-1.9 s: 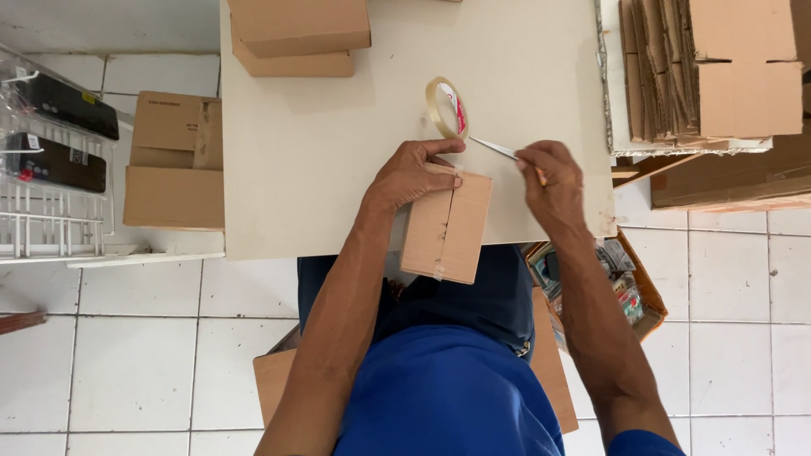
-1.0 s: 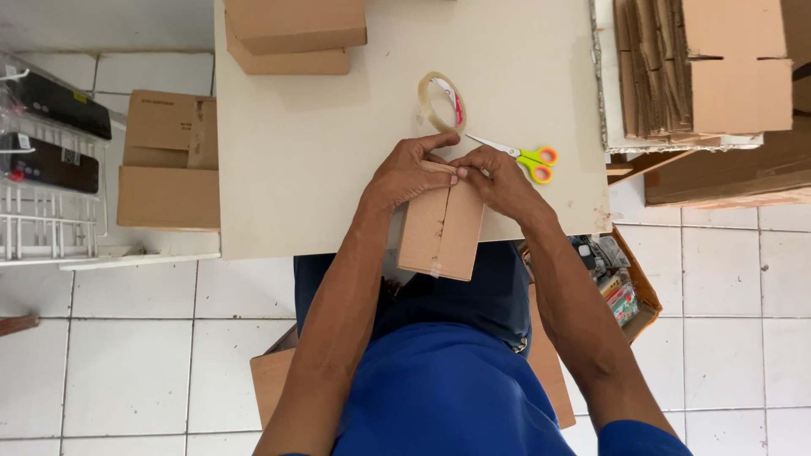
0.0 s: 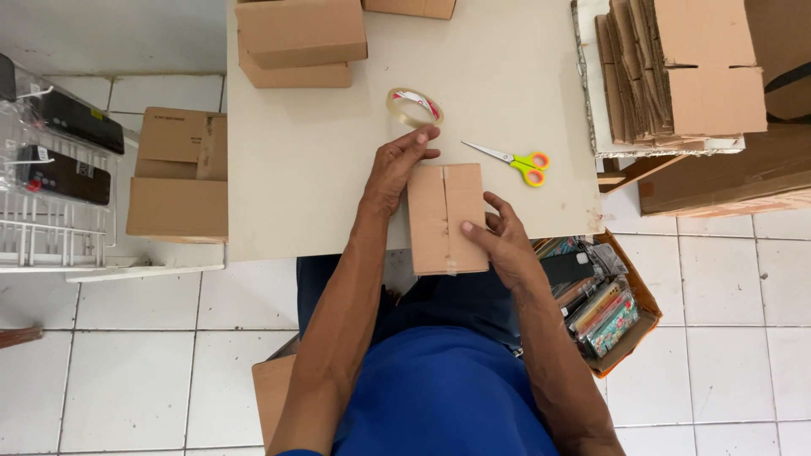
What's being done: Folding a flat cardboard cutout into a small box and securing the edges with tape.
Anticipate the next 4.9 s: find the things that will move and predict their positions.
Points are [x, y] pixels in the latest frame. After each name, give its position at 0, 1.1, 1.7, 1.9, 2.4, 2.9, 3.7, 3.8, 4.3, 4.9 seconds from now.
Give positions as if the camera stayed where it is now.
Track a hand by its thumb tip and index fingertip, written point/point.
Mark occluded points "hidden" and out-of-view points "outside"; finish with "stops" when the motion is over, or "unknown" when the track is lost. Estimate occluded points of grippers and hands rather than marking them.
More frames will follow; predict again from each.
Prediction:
small cardboard box: [447, 218] [505, 159] [483, 164] [468, 143] [422, 138] [325, 133] [365, 169] [374, 165] [410, 134] [420, 145]
roll of clear tape: [414, 109] [421, 147] [416, 139] [416, 139] [416, 139] [416, 139] [425, 134] [444, 118] [485, 98] [485, 98]
left hand: [428, 133]/[432, 124] [402, 140]/[389, 133] [419, 150]/[431, 135] [413, 153]/[412, 130] [362, 155]/[368, 137] [269, 160]/[277, 147] [300, 167]/[311, 162] [311, 164]/[322, 158] [384, 157]/[365, 140] [410, 173]/[382, 147]
right hand: [464, 226]/[487, 196] [511, 180]/[548, 144] [489, 198]/[475, 201] [495, 182]/[530, 155] [489, 186]/[497, 159] [487, 182]/[494, 159] [441, 155]/[441, 153] [460, 141]/[459, 138] [434, 146]/[446, 126] [416, 156]/[453, 131]

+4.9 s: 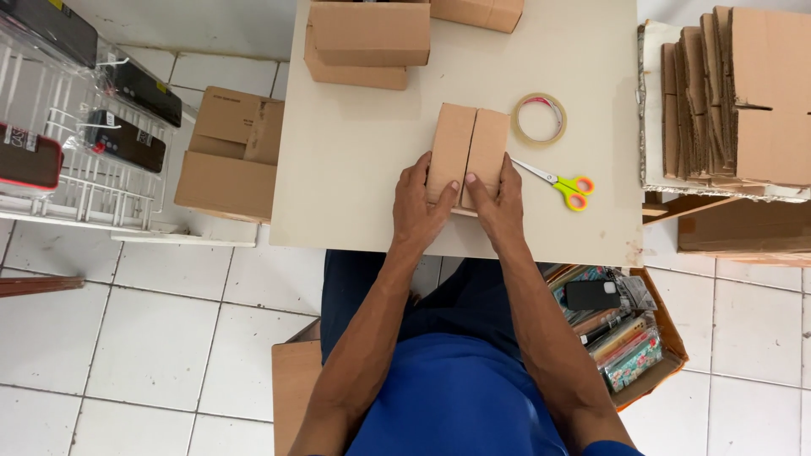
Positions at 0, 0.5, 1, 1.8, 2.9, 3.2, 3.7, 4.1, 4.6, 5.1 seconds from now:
small cardboard box: [468, 157] [468, 157] [466, 156] [478, 156] [452, 142] [451, 123] [458, 71] outside outside outside
left hand: [454, 184]/[429, 154] [459, 182]/[432, 145] [463, 190]/[451, 153] [476, 197]/[436, 140] [447, 157]/[392, 145] [455, 139]/[385, 134] [390, 116]/[389, 109] [433, 172]/[409, 152] [430, 166]/[408, 148] [429, 165]/[409, 148]
right hand: [462, 168]/[502, 147] [461, 170]/[498, 146] [474, 171]/[502, 151] [481, 170]/[513, 141] [546, 138]/[533, 113] [437, 206]/[531, 99] [456, 154]/[533, 63] [484, 64]/outside outside outside

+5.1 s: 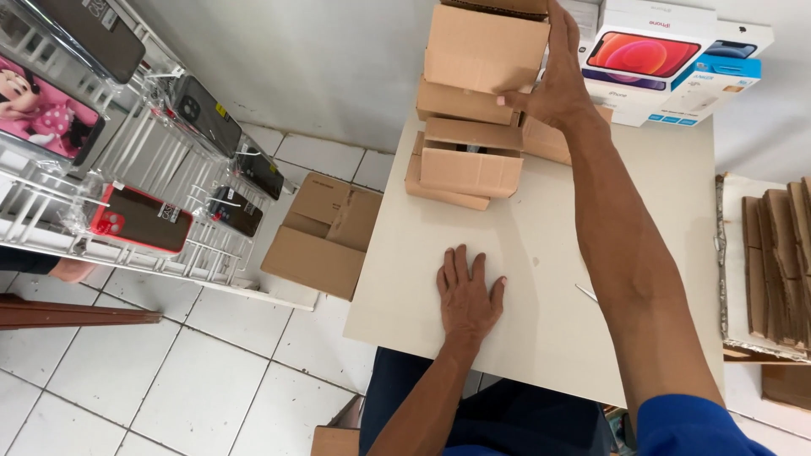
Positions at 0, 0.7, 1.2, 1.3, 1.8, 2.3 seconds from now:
right hand: [494, 102]/outside [541, 238]/[594, 206] [545, 375]/[549, 363] [543, 368]/[546, 357] [534, 411]/[532, 402] [639, 442]/[624, 422]

